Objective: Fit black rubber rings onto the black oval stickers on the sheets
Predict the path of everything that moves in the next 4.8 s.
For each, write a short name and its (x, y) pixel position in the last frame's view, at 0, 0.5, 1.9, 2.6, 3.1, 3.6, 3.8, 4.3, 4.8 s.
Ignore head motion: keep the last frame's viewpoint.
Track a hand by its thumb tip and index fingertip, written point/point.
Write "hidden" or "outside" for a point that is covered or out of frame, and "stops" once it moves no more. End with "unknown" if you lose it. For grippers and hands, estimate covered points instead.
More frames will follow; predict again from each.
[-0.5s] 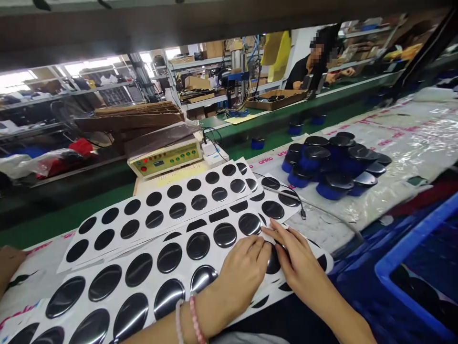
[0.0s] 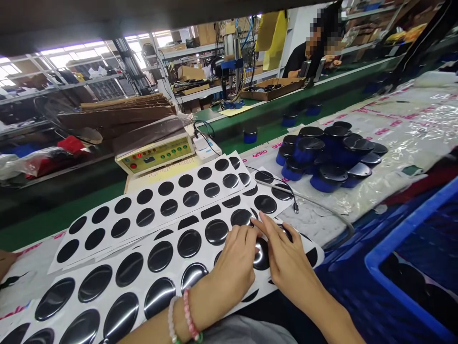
bunch of thin black rings: hidden hidden hidden hidden (192, 290) (223, 234) (223, 234) (220, 235) (219, 239)
left hand: (246, 251)/(265, 239) (244, 251)/(258, 239) (237, 222)/(240, 223) (220, 257)/(235, 252) (192, 285)/(189, 300) (219, 225)/(238, 207) (220, 226)/(239, 215) (218, 230)/(226, 227) (214, 238)/(228, 235)
right hand: (278, 249)/(261, 212) (277, 247)/(262, 210) (252, 235)/(250, 196) (244, 244)/(230, 221) (243, 242)/(228, 222) (251, 241)/(235, 221) (252, 242)/(236, 220) (252, 243)/(234, 222) (250, 242)/(232, 222)

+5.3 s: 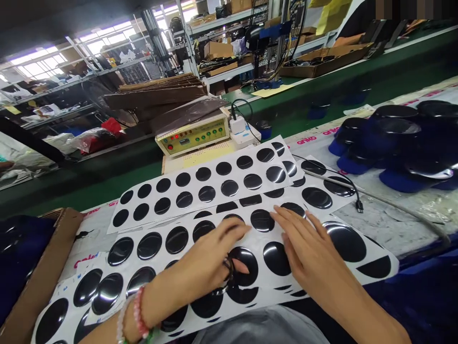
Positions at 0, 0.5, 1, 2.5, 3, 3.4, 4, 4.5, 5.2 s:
bunch of thin black rings: (252, 254) (237, 282) (212, 294) (227, 238) (230, 243) (189, 284) (213, 296) (210, 295) (201, 252)
right hand: (287, 239)/(267, 216) (268, 249)/(248, 228) (264, 250)/(245, 228) (270, 250)/(250, 228) (271, 249)/(250, 230) (269, 247)/(250, 228) (267, 244)/(251, 227) (267, 245)/(251, 227) (244, 247)/(229, 226)

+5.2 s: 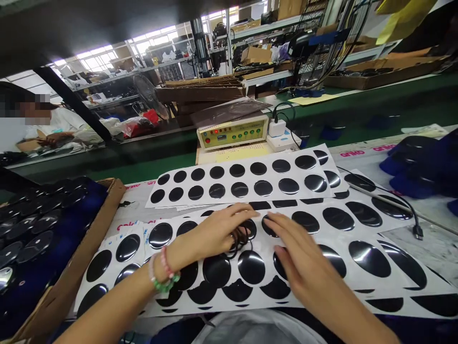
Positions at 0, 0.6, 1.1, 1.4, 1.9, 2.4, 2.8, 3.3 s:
white sheet of black oval stickers: (250, 248) (255, 247) (255, 247) (255, 247) (261, 247) (267, 247) stops
bunch of thin black rings: (238, 240) (246, 234) (234, 241) (176, 262) (217, 274) (221, 285) (163, 314) (201, 256)
left hand: (230, 231)/(257, 218) (238, 224)/(259, 217) (235, 236)/(239, 236) (188, 244)/(174, 251) (208, 259)/(230, 254) (206, 267)/(232, 263) (171, 301)/(179, 301) (196, 242)/(220, 212)
right hand: (282, 245)/(267, 221) (271, 240)/(259, 221) (269, 242)/(256, 223) (272, 241)/(259, 222) (249, 256)/(232, 237) (251, 257)/(232, 238) (250, 258)/(231, 240) (253, 256)/(237, 238)

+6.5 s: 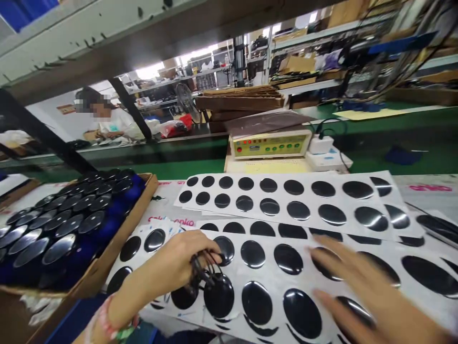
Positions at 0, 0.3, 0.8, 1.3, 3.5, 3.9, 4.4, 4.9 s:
white sheet of black oval stickers: (295, 283) (295, 283) (295, 283) (295, 283) (295, 283) (295, 283) (295, 283) (315, 275)
bunch of thin black rings: (203, 271) (224, 248) (226, 251) (221, 251) hidden (281, 289) (277, 285) (285, 284)
left hand: (206, 255)/(219, 257) (216, 237)/(236, 241) (218, 238)/(243, 238) (219, 246)/(216, 245) (233, 282)/(250, 269) (230, 279)/(241, 281) (227, 287)/(232, 289) (179, 253)/(179, 250)
right hand: (298, 292)/(285, 252) (246, 280)/(242, 252) (257, 281)/(252, 251) (260, 281)/(254, 251) unknown

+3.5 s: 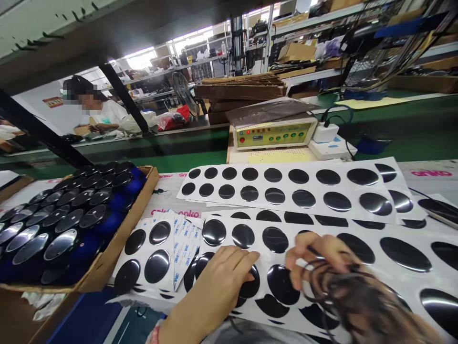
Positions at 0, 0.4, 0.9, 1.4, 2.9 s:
white sheet of black oval stickers: (315, 267) (315, 267) (315, 267) (320, 260) (295, 262)
bunch of thin black rings: hidden (294, 275) (289, 271) (296, 270) (274, 267)
left hand: (243, 270)/(260, 256) (239, 268)/(250, 269) (238, 275)/(243, 276) (189, 243)/(189, 240) (178, 226)/(164, 227)

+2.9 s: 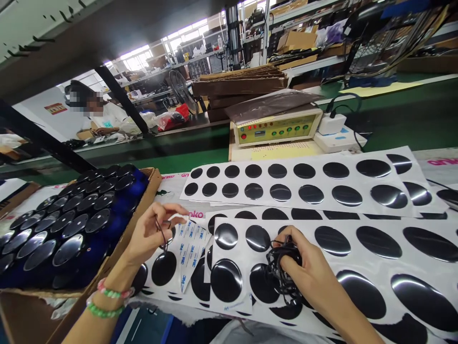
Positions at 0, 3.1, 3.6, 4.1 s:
white sheet of black oval stickers: (308, 265) (357, 282) (326, 211) (269, 183)
bunch of thin black rings: (284, 268) hidden hidden outside
left hand: (182, 229)/(169, 230) (286, 257)/(277, 225) (259, 176)/(253, 184) (216, 164)/(209, 165)

